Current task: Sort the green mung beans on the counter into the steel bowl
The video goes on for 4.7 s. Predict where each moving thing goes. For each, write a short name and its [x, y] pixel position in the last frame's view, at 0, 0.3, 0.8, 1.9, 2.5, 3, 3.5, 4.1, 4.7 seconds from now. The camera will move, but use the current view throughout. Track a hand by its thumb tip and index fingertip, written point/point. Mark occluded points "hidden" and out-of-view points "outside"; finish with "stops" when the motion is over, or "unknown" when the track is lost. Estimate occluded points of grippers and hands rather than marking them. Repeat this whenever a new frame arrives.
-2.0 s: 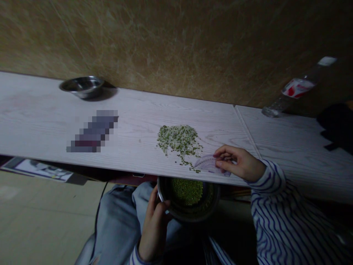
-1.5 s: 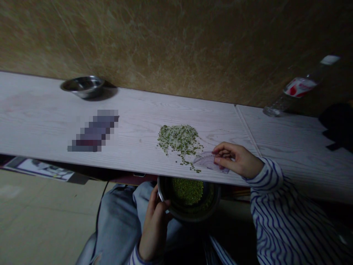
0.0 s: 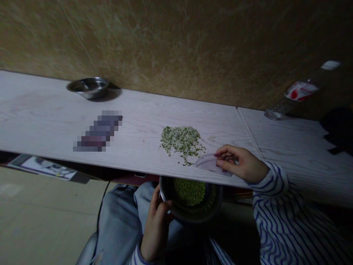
clear plastic protractor: [213, 165] [211, 163] [209, 162] [209, 162] [205, 160] [203, 162] [200, 163] [199, 162] [190, 168]
right hand: [215, 164]/[214, 159] [214, 162]/[214, 157] [212, 161]/[211, 155] [212, 161]/[212, 155] [209, 159]/[208, 154] [207, 161]/[206, 156] [202, 161]/[201, 156] [201, 160]/[200, 155] [194, 166]/[192, 161]

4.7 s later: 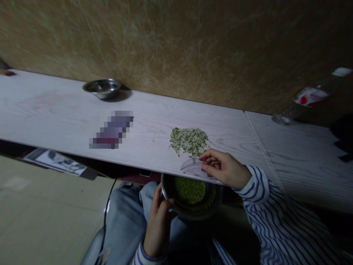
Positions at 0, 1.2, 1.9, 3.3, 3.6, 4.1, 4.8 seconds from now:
clear plastic protractor: [198, 169] [211, 168] [208, 164] [209, 164] [210, 164] [209, 167] [208, 170]
right hand: [202, 167]/[199, 162] [215, 165]/[214, 160] [212, 162]/[211, 157] [210, 161]/[211, 155] [211, 162]/[212, 156] [211, 165]/[211, 159] [212, 169]/[211, 164]

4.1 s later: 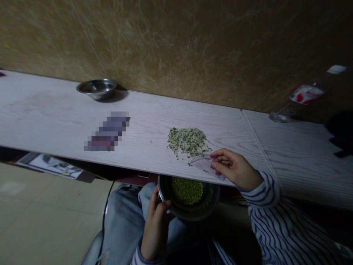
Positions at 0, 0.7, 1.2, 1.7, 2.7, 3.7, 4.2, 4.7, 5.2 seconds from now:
clear plastic protractor: [208, 166] [207, 170] [207, 169] [206, 169] [207, 166] [204, 161] [203, 161] [204, 161] [197, 159]
right hand: [209, 164]/[210, 158] [211, 168]/[209, 163] [212, 168]/[210, 163] [212, 167]/[211, 162] [208, 162]/[208, 157] [207, 158]/[207, 153] [205, 158]/[205, 152] [207, 158]/[207, 153] [200, 155]/[198, 151]

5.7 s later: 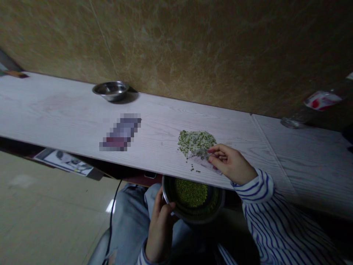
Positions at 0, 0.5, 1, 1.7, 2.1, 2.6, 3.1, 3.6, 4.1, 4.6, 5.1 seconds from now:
clear plastic protractor: [205, 161] [202, 161] [204, 160] [203, 160] [203, 161] [204, 160] [204, 165] [197, 170] [197, 167] [203, 147] [218, 165]
right hand: [209, 158]/[206, 154] [207, 157]/[204, 153] [207, 157]/[205, 152] [207, 157]/[204, 152] [206, 158]/[202, 153] [208, 157]/[204, 152] [208, 162]/[205, 156] [201, 167]/[196, 161] [204, 163]/[200, 158] [210, 145]/[206, 140] [223, 161]/[218, 158]

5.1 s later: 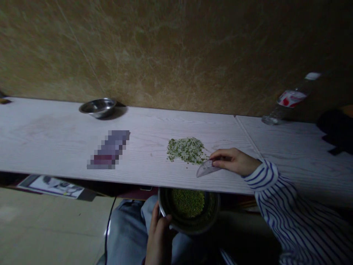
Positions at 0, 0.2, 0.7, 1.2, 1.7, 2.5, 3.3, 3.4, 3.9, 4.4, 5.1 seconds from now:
clear plastic protractor: [208, 169] [204, 160] [206, 151] [198, 158] [199, 158] [198, 162] [199, 159] [199, 159] [198, 160] [198, 159] [202, 164]
right hand: [213, 164]/[208, 161] [208, 156]/[203, 153] [208, 151]/[204, 145] [205, 157]/[200, 152] [206, 158]/[200, 152] [204, 162]/[198, 157] [204, 160]/[199, 154] [204, 160]/[199, 154] [203, 159]/[199, 154] [203, 159]/[198, 154] [207, 163]/[202, 158]

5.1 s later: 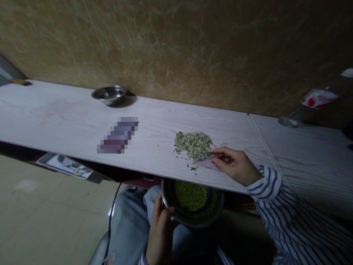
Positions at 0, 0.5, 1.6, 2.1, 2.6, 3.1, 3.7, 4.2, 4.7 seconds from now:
clear plastic protractor: [208, 160] [210, 161] [209, 163] [212, 161] [212, 165] [209, 163] [208, 155] [205, 159] [204, 154]

